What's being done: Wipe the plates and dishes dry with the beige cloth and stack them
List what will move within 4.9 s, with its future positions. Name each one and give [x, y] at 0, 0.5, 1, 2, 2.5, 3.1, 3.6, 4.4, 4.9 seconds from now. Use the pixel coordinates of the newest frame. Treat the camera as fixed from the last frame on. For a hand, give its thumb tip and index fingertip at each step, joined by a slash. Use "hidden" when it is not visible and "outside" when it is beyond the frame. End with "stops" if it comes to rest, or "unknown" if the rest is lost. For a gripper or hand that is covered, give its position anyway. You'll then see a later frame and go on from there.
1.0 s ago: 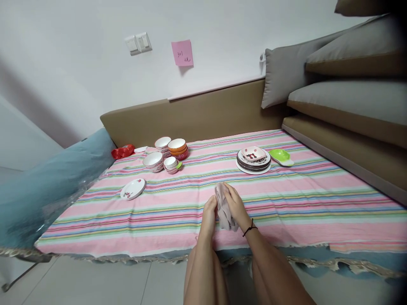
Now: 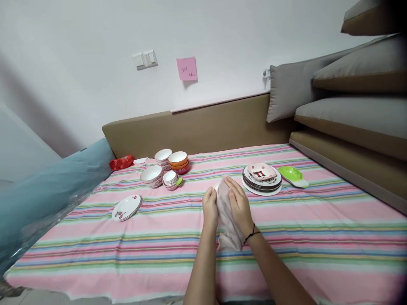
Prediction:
beige cloth: [227, 219] [224, 218] [225, 218] [226, 218] [227, 219] [224, 222] [233, 222] stops
small white square dish with red figure: [218, 190] [224, 190] hidden hidden [221, 199] [225, 197] [228, 195] [232, 197] [234, 196]
left hand: [218, 188]/[215, 198] [216, 192]/[218, 193] [217, 191]/[218, 191] [218, 190]/[219, 195] [220, 190]/[223, 197] [219, 189]/[222, 194] [222, 190]/[226, 199] [229, 196]/[226, 213] [227, 192]/[232, 197]
right hand: [230, 191]/[223, 180] [227, 192]/[221, 185] [225, 198]/[217, 187] [225, 198]/[219, 187] [225, 197]/[221, 189] [221, 196]/[215, 182] [236, 188]/[229, 195] [233, 190]/[233, 196] [234, 190]/[232, 192]

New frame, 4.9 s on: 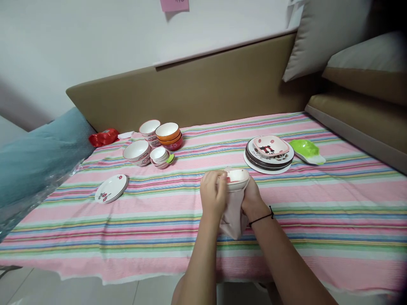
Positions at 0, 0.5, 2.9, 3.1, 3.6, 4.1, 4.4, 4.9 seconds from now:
small white square dish with red figure: [234, 178] [235, 182] [230, 176] [226, 177] [225, 177] [216, 177] [220, 175] [217, 172]
left hand: [226, 175]/[232, 181] [223, 172]/[221, 196] [216, 170]/[224, 175] [214, 170]/[220, 181] [214, 170]/[220, 176] [204, 168]/[211, 176] [208, 168]/[217, 176] [207, 167]/[214, 178]

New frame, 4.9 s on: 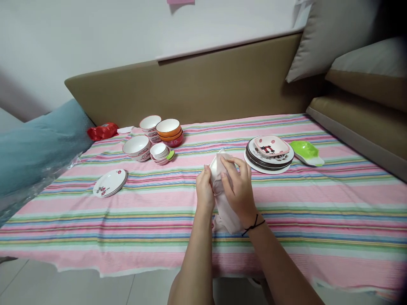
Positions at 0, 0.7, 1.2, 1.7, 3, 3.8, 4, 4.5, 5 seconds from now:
beige cloth: [226, 202] [225, 202] [228, 198] [235, 212] [233, 196] [238, 201] [233, 201] [234, 206] [233, 208]
small white square dish with red figure: [218, 169] [219, 171] [219, 166] [230, 164] [226, 171] [246, 167] [246, 172] [243, 179] [243, 183]
left hand: [208, 164]/[214, 175] [209, 164]/[216, 174] [221, 167]/[225, 172] [238, 182]/[248, 178] [228, 175]/[228, 168] [241, 178]/[244, 161] [228, 172]/[238, 169] [221, 165]/[236, 179] [234, 183]/[233, 188]
right hand: [225, 173]/[221, 157] [225, 180]/[216, 165] [232, 168]/[237, 163] [240, 167]/[238, 165] [252, 167]/[249, 170] [246, 167]/[245, 166] [247, 176]/[244, 174] [245, 183]/[243, 185] [240, 184]/[247, 191]

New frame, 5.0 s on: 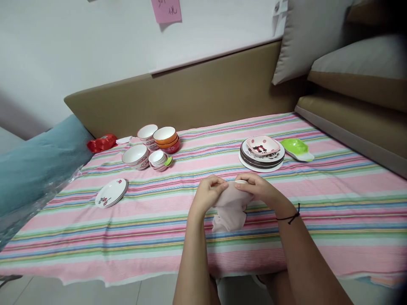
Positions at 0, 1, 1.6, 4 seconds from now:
beige cloth: [230, 208] [237, 206] [234, 198] [226, 205]
small white square dish with red figure: [237, 183] [241, 181] [236, 176] [226, 174]
left hand: [229, 184]/[228, 189] [233, 178]/[238, 178] [221, 171]/[222, 165] [217, 167]/[225, 160]
right hand: [234, 185]/[241, 190] [236, 184]/[234, 180] [237, 172]/[238, 180] unknown

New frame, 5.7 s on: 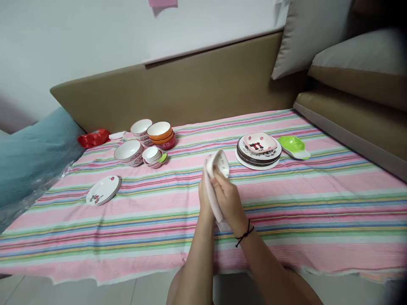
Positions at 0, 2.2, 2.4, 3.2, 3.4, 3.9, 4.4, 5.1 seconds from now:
small white square dish with red figure: [221, 166] [225, 168] [223, 168] [212, 169] [220, 176] [229, 174] stops
right hand: [213, 180]/[208, 167] [217, 182]/[208, 172] [216, 176]/[209, 172] [221, 177]/[211, 170] [229, 172]/[226, 168] [238, 172]/[232, 171] [235, 173]/[226, 167] [239, 174]/[232, 167]

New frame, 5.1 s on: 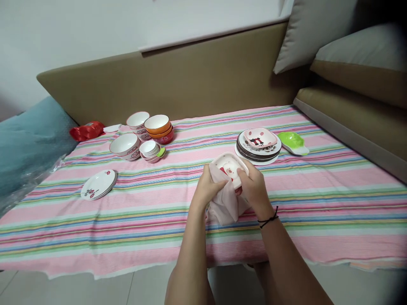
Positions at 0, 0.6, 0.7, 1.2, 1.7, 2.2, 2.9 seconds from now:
small white square dish with red figure: [230, 171] [231, 160] [229, 160] [227, 164] [223, 169] [228, 173] [230, 166]
left hand: [227, 179]/[218, 168] [214, 164]/[220, 176] [216, 167]/[221, 177] [219, 169]/[221, 179] [212, 169]/[214, 182] [214, 171]/[215, 183] [213, 172]/[215, 176]
right hand: [240, 168]/[233, 162] [243, 163]/[242, 150] [240, 163]/[242, 150] [238, 165]/[234, 169] [231, 165]/[229, 174] [234, 165]/[234, 173] [229, 166]/[226, 173]

